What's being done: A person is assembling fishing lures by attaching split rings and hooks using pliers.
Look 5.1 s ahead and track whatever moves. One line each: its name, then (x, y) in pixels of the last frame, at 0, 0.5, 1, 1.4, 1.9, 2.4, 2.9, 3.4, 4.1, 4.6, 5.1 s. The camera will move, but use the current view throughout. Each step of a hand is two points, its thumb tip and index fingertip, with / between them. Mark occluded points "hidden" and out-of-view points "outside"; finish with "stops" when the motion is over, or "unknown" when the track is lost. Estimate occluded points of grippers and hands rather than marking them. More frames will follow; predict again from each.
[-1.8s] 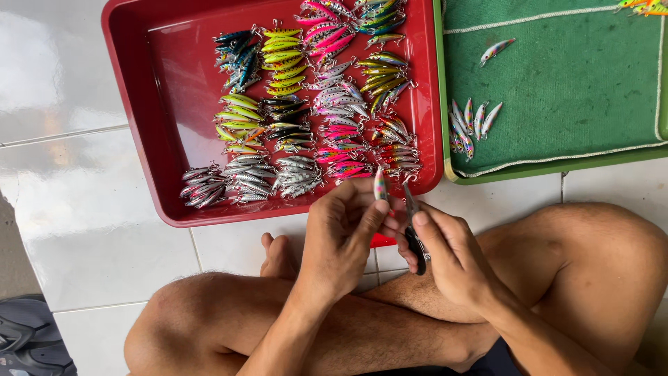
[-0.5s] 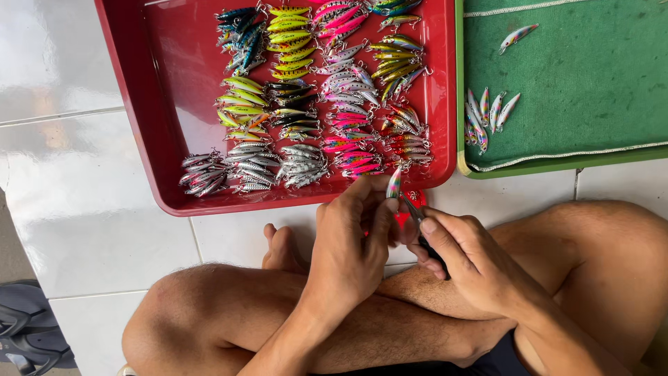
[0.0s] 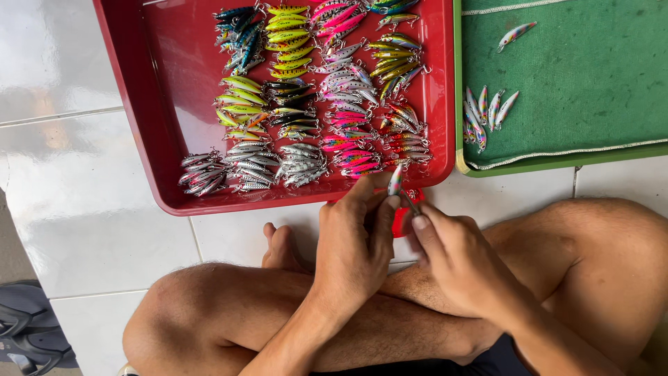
black-handled metal pliers: (416, 222) (422, 239) (422, 226) (413, 219) (425, 213) (457, 198) (417, 207) (422, 204) (408, 218) (457, 218) (461, 224)
white rainbow-striped lure: (395, 182) (397, 187) (400, 201) (393, 197) (270, 154) (190, 126) (196, 129) (187, 132) stops
left hand: (393, 206)/(401, 190) (395, 210)/(402, 198) (397, 222)/(401, 197) (392, 216)/(397, 207) (316, 194)/(331, 181) (162, 129)/(175, 135) (174, 131)/(188, 134) (300, 171)/(290, 146) (357, 194)/(349, 179) (408, 255)/(419, 238) (393, 249)/(406, 229)
right hand: (419, 226)/(410, 240) (424, 230)/(422, 267) (423, 241)/(422, 233) (414, 237)/(418, 248) (416, 225)/(406, 217) (443, 205)/(433, 197) (424, 221)/(420, 214) (414, 216)/(411, 212) (397, 231)/(395, 222) (421, 234)/(441, 226) (425, 233)/(444, 236)

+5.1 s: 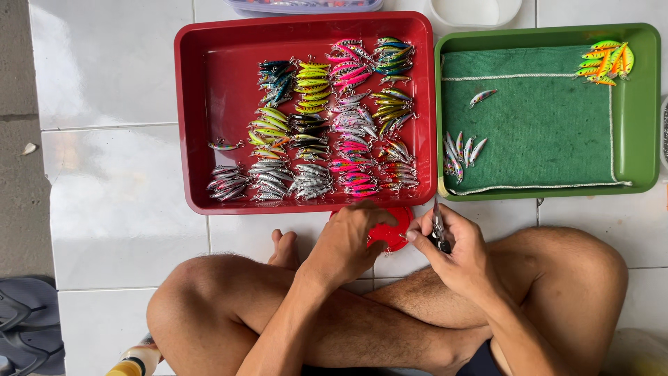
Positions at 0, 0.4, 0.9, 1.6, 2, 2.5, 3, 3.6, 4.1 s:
black-handled metal pliers: (439, 232) (456, 238) (450, 223) (455, 223) (448, 222) (446, 223) (402, 269) (400, 250) (417, 236)
small metal treble hook: (405, 232) (413, 227) (417, 228) (415, 226) (419, 223) (422, 222) (394, 210) (356, 194) (392, 233)
left hand: (384, 249)/(395, 233) (407, 235)/(416, 227) (415, 234)/(422, 222) (411, 224)/(408, 201) (418, 228)/(415, 204) (419, 226)/(426, 207) (374, 192)/(357, 160) (353, 200)/(336, 164) (394, 243)/(387, 194)
right hand: (411, 239)/(426, 242) (422, 231)/(440, 243) (418, 232)/(436, 227) (419, 237)/(439, 229) (425, 235)/(438, 223) (420, 234)/(433, 223) (395, 266)/(395, 267) (390, 264)/(384, 257) (393, 248)/(397, 239)

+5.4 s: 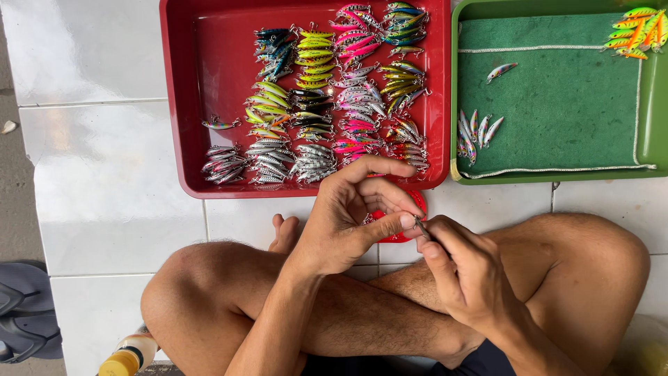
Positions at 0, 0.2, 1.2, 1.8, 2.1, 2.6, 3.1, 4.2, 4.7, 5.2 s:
black-handled metal pliers: (430, 238) (428, 254) (427, 245) (600, 178) (571, 174) (447, 217) (418, 228) (450, 269) (417, 229) (413, 227)
white rainbow-striped lure: (501, 71) (501, 71) (501, 71) (479, 108) (465, 132) (436, 182) (390, 200) hidden hidden hidden
small metal treble hook: (417, 220) (422, 217) (423, 211) (539, 147) (591, 119) (442, 185) (408, 196) hidden hidden hidden
left hand: (417, 225)/(414, 180) (418, 222)/(414, 177) (421, 217)/(415, 165) (486, 83)/(498, 70) (539, 99)/(528, 102) (439, 192)/(442, 199) (395, 209)/(400, 209) (391, 239)/(398, 237) (394, 235)/(398, 231) (387, 240)/(394, 230)
right hand: (431, 249)/(417, 252) (438, 253)/(398, 270) (439, 241)/(404, 267) (634, 164)/(568, 177) (592, 164)/(541, 187) (453, 218)/(440, 252) (422, 226)/(415, 260) (435, 248)/(427, 292) (425, 243)/(420, 250) (417, 240)/(415, 251)

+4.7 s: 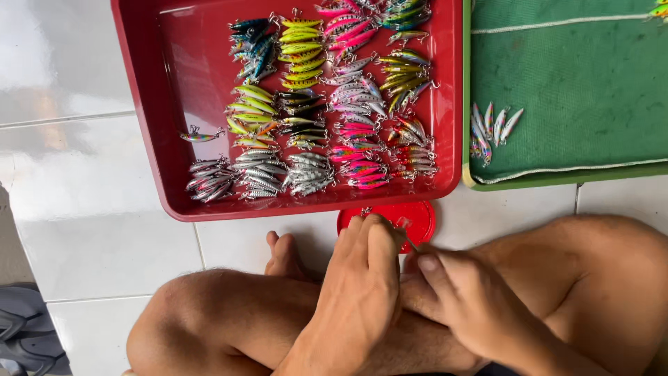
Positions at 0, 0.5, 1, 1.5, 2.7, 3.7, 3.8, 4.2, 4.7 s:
black-handled metal pliers: (420, 254) (416, 248) (459, 230) (418, 240) (460, 288) (506, 291) (502, 289) (437, 290) (434, 283)
white rainbow-striped lure: hidden hidden hidden (350, 226) (370, 257) (407, 263) (409, 263) (397, 265) (390, 259)
small metal treble hook: hidden hidden hidden hidden (423, 269) (441, 274) (442, 271) (422, 262) (422, 258)
left hand: (394, 265)/(398, 260) (386, 269)/(393, 258) (354, 247)/(366, 235) (354, 230)/(363, 192) (416, 266)/(410, 216) (442, 275)/(417, 223) (443, 275)/(419, 221) (420, 276)/(420, 264) (419, 264)/(419, 261)
right hand: (430, 271)/(424, 278) (420, 265)/(419, 275) (447, 249)/(448, 231) (413, 251)/(427, 240) (467, 315)/(445, 287) (455, 276)/(489, 281) (453, 275)/(486, 278) (448, 308)/(418, 312) (437, 299)/(420, 307)

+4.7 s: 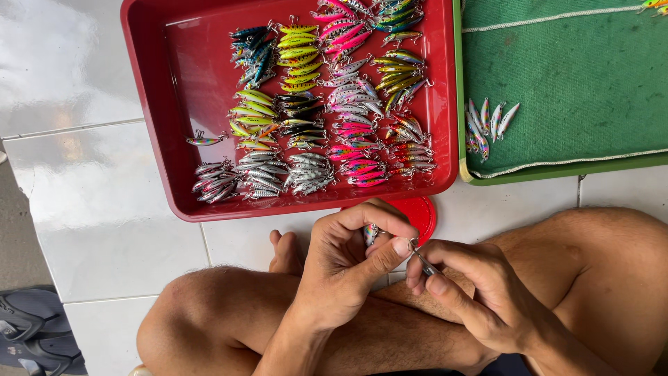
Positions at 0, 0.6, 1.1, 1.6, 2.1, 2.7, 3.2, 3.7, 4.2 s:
black-handled metal pliers: (430, 270) (433, 263) (445, 262) (443, 262) (432, 272) (431, 272) (430, 267) (464, 232) (452, 237)
white rainbow-striped lure: (371, 234) (369, 232) (373, 232) (377, 237) (381, 239) (383, 240) (379, 237) (354, 215) (335, 198)
small metal treble hook: (413, 243) (413, 240) (418, 235) (421, 240) (420, 241) (420, 240) (420, 239) (453, 176) hidden
left hand: (411, 249)/(411, 247) (410, 244)/(413, 241) (417, 241)/(415, 235) (417, 245)/(418, 242) (419, 247)/(419, 248) (418, 244)/(418, 245) (418, 244)/(416, 241) (360, 251)/(375, 204) (331, 214)/(335, 223)
right hand: (431, 284)/(418, 295) (428, 275)/(417, 281) (434, 268)/(427, 254) (435, 271)/(427, 261) (441, 280)/(412, 303) (441, 279)/(409, 297) (439, 275)/(416, 290) (470, 208)/(449, 233) (457, 216)/(432, 240)

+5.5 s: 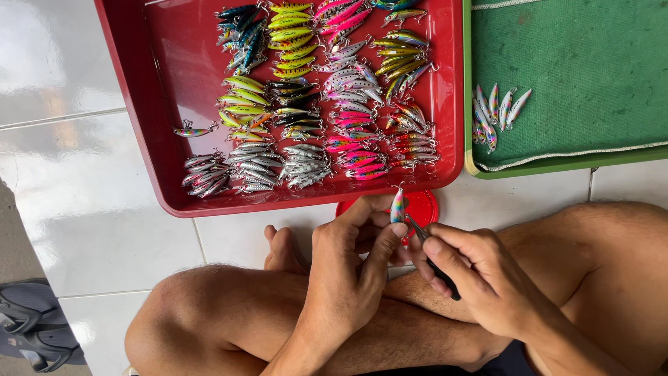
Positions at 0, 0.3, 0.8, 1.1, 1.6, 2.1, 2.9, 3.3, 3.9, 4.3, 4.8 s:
black-handled metal pliers: (431, 251) (424, 232) (418, 241) (413, 231) (418, 240) (420, 267) (421, 254) (425, 230) (487, 182) (587, 152) (531, 91)
white rainbow-striped lure: (398, 209) (401, 210) (396, 214) (390, 213) (395, 217) (390, 216) (395, 215) (332, 196) (190, 130) (202, 132) (193, 131)
left hand: (403, 228)/(409, 224) (402, 230)/(406, 209) (397, 236)/(398, 214) (392, 235)/(396, 210) (398, 241)/(403, 220) (393, 239)/(400, 224) (397, 238)/(404, 225) (332, 219)/(316, 189) (157, 145)/(185, 136) (174, 143)/(205, 132) (172, 135)/(194, 142)
right hand: (427, 247)/(427, 282) (426, 253)/(424, 247) (424, 253)/(422, 267) (419, 250)/(417, 260) (420, 253)/(428, 286) (416, 252)/(418, 289) (423, 250)/(410, 274) (420, 242)/(415, 224) (492, 184)/(470, 184) (583, 146)/(553, 146) (517, 108)/(527, 105)

